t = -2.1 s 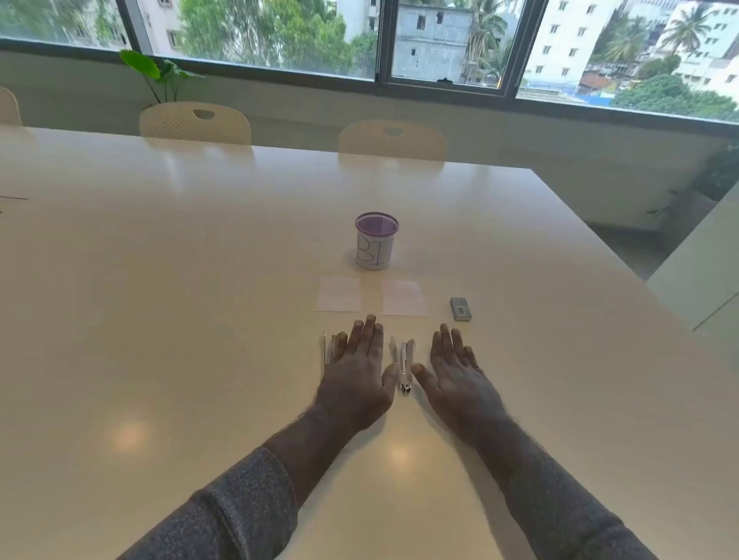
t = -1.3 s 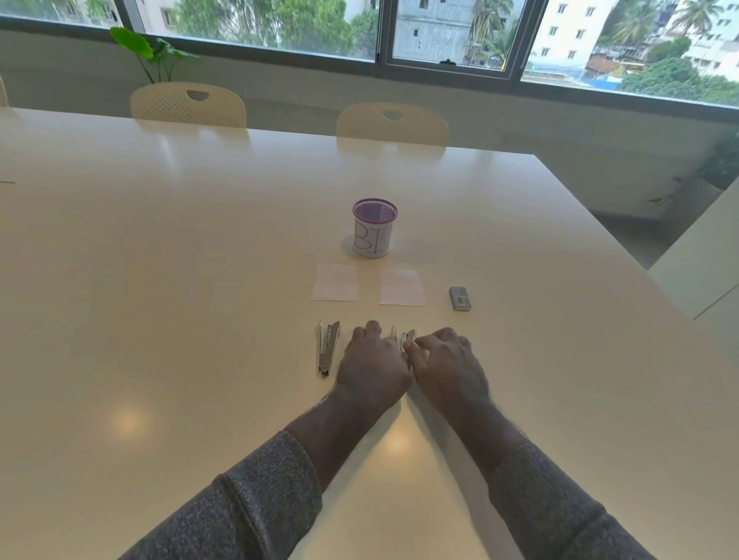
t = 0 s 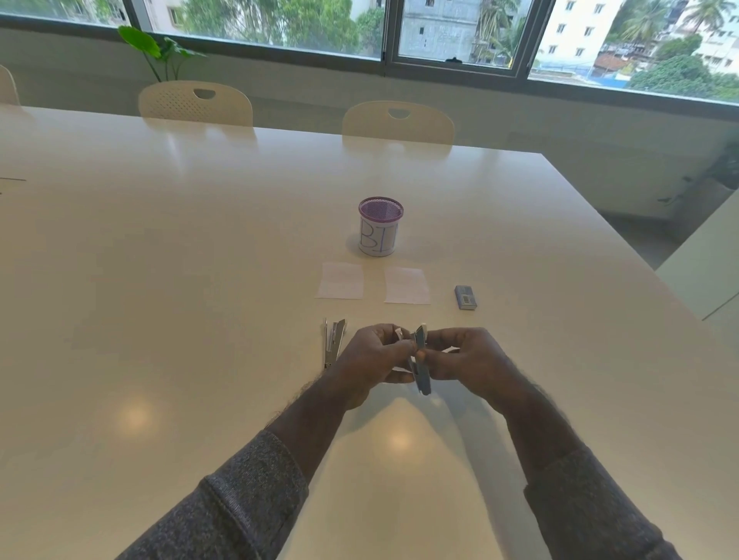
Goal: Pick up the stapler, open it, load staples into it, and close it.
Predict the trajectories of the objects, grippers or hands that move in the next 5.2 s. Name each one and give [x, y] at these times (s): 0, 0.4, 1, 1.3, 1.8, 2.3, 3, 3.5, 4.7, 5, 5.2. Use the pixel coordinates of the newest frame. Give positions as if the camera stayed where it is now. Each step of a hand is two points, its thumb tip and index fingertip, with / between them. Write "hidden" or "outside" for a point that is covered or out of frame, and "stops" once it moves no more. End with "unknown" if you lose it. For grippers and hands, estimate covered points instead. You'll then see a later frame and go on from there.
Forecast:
metal stapler: [420, 360] [418, 359] [419, 344] [415, 346] [419, 373] [415, 380] [414, 380] [410, 377] [414, 384] stops
left hand: [414, 345]/[417, 349] [410, 342]/[415, 343] [405, 333]/[407, 317] [393, 322]/[405, 312] [413, 339]/[430, 331] [414, 346]/[432, 341] [410, 345]/[428, 341] [411, 333]/[420, 343] [409, 342]/[400, 329] [396, 337]/[401, 330] [397, 331]/[404, 323]
right hand: [416, 350]/[413, 343] [413, 346]/[415, 344] [435, 331]/[445, 326] [421, 373]/[438, 358] [429, 333]/[421, 315] [420, 331]/[414, 318] [417, 344]/[419, 338] [412, 362]/[418, 359] [414, 371]/[413, 353] [425, 352]/[428, 330] [471, 311]/[470, 295]

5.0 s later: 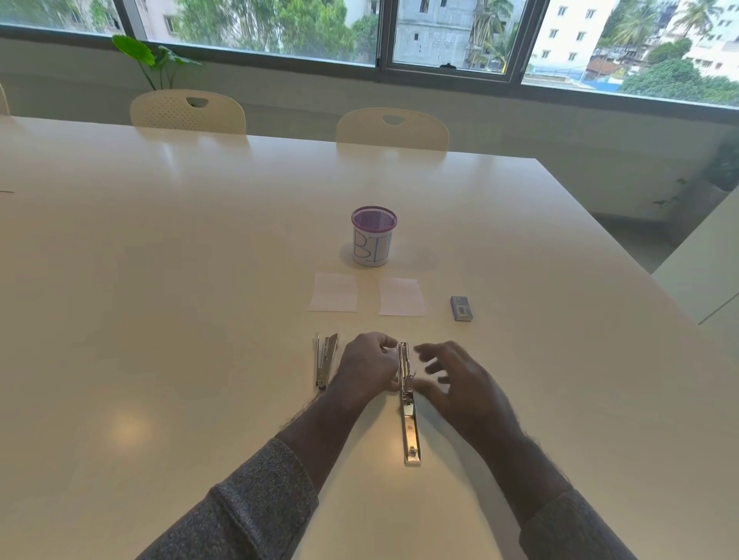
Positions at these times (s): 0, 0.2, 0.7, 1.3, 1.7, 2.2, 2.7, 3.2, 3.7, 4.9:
small staple box: [462, 308] [462, 308] [457, 308] [411, 313] [395, 321] [394, 321] [392, 320] [396, 320] [403, 329] [399, 330]
left hand: [390, 352]/[395, 345] [391, 346]/[398, 338] [407, 334]/[403, 299] [404, 309]/[408, 294] [390, 312]/[395, 310] [385, 314]/[394, 311] [380, 312]/[391, 310] [390, 317]/[394, 311] [401, 326]/[403, 320] [394, 327]/[399, 321]
right hand: [419, 369]/[422, 345] [467, 324]/[465, 307] [460, 317]/[450, 301] [409, 332]/[411, 270] [402, 340]/[398, 320] [411, 350]/[414, 339] [408, 351]/[413, 350] [417, 339]/[414, 339] [423, 346]/[425, 349] [422, 356]/[422, 353]

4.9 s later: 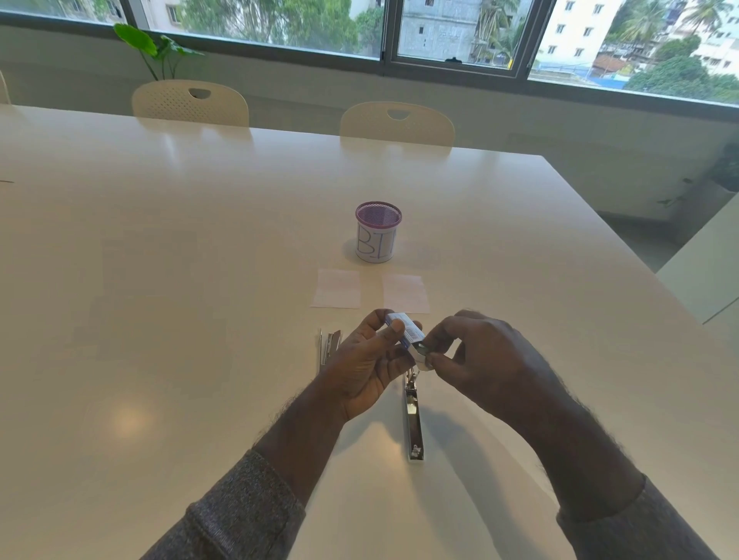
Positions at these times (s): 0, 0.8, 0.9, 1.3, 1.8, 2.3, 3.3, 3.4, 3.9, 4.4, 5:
small staple box: [405, 328] [409, 330] [410, 331] [412, 331] [411, 331] [411, 331] [413, 329] [414, 330] [420, 335] [460, 334] [457, 343]
strip of staples: hidden hidden hidden hidden hidden [444, 335] hidden hidden [469, 346] hidden hidden
left hand: [399, 324]/[405, 319] [404, 328]/[409, 319] [404, 328]/[410, 320] [406, 328]/[409, 320] [405, 328]/[410, 320] [398, 320]/[408, 316] [398, 316]/[407, 314] [401, 317]/[409, 314] [416, 329]/[420, 322] [395, 307]/[394, 299] [308, 342]/[301, 312]
right hand: [428, 354]/[428, 352] [426, 350]/[426, 351] [426, 349]/[428, 351] [430, 341]/[435, 349] [428, 338]/[434, 345] [451, 336]/[432, 322] [427, 358]/[432, 352] [428, 353]/[431, 347] [424, 352]/[428, 314] [457, 348]/[459, 315] [452, 353]/[460, 322]

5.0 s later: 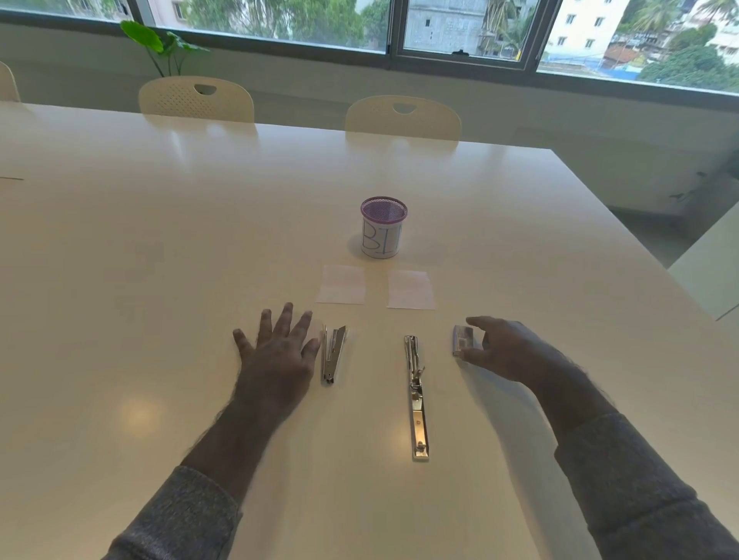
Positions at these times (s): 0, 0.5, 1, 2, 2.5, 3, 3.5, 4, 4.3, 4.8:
strip of staples: hidden hidden hidden [427, 346] [446, 351] [447, 361] hidden hidden hidden hidden
left hand: [312, 337]/[306, 308] [312, 338]/[306, 308] [346, 329]/[345, 300] [400, 360]/[419, 355] [408, 363]/[425, 363] [409, 364]/[430, 359] [416, 366]/[435, 361] [414, 368]/[437, 362] [419, 372]/[440, 365] [408, 365]/[425, 358]
right hand: [457, 350]/[466, 318] [416, 378]/[416, 370] [413, 358]/[415, 355] [434, 342]/[430, 337] [415, 350]/[407, 345] [418, 365]/[406, 362] [412, 367]/[420, 352] [417, 350]/[422, 341] [420, 350]/[423, 340] [421, 349]/[425, 351]

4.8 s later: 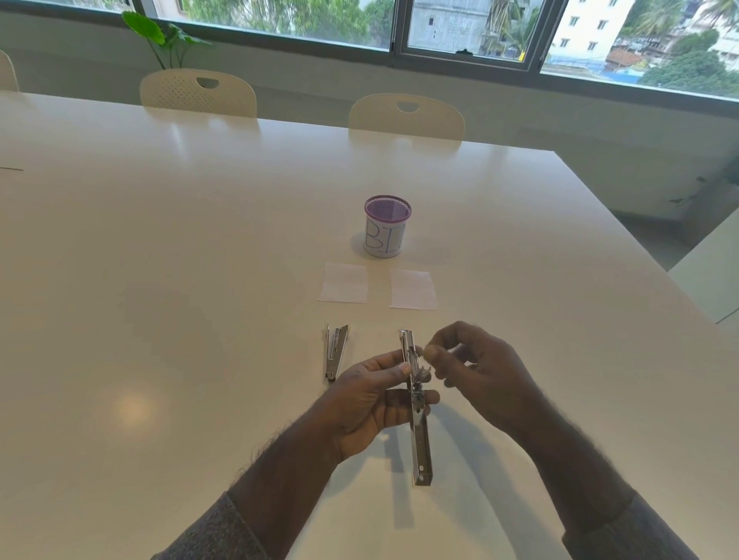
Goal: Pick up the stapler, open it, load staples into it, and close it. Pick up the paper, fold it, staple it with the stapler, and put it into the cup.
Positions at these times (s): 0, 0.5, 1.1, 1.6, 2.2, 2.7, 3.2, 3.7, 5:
metal stapler: [416, 404] [422, 403] [409, 375] [425, 368] [421, 357] [413, 365] [419, 358] [411, 359] [418, 374]
small pale paper square: [413, 289] [413, 289] [413, 289] [413, 289] [413, 289] [413, 289] [413, 289] [420, 289] [428, 285]
left hand: [412, 366]/[429, 359] [416, 368]/[433, 361] [401, 348]/[404, 339] [424, 375]/[428, 357] [417, 358]/[419, 353] [407, 353]/[413, 361] [400, 288]/[400, 278] [410, 300]/[403, 280] [401, 296]/[416, 300]
right hand: [426, 351]/[430, 353] [424, 362]/[420, 354] [427, 424]/[427, 390] [438, 361]/[431, 351] [412, 362]/[413, 354] [402, 363]/[411, 360] [408, 357]/[422, 351] [395, 350]/[420, 346] [443, 291]/[442, 286]

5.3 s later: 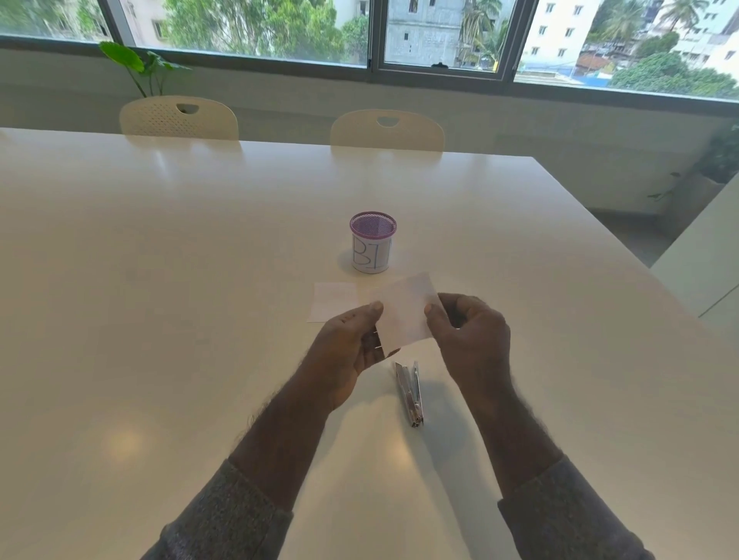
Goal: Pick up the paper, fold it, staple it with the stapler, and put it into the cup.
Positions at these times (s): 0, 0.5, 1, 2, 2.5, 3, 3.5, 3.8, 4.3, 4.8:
metal stapler: [410, 394] [410, 394] [410, 394] [410, 394] [410, 394] [403, 379] [423, 331] [423, 335] [408, 341] [408, 343]
small pale paper square: [405, 312] [389, 305] [390, 321] [395, 342] [391, 327] [373, 318] [382, 324] [391, 332] [399, 343] [401, 345]
left hand: [378, 310]/[397, 310] [379, 312]/[399, 312] [379, 316]/[392, 314] [390, 310]/[392, 314] [379, 325]/[385, 325] [360, 316]/[366, 312] [369, 319]/[374, 315] [378, 326]/[386, 318] [387, 335]/[394, 327] [385, 334]/[394, 328]
right hand: [432, 307]/[425, 301] [386, 329]/[392, 308] [411, 320]/[408, 318] [407, 338]/[409, 350] [417, 327]/[413, 344] [397, 379]/[415, 358] [415, 337]/[412, 323] [413, 342]/[410, 332] [405, 343]/[403, 347] [403, 345]/[402, 347]

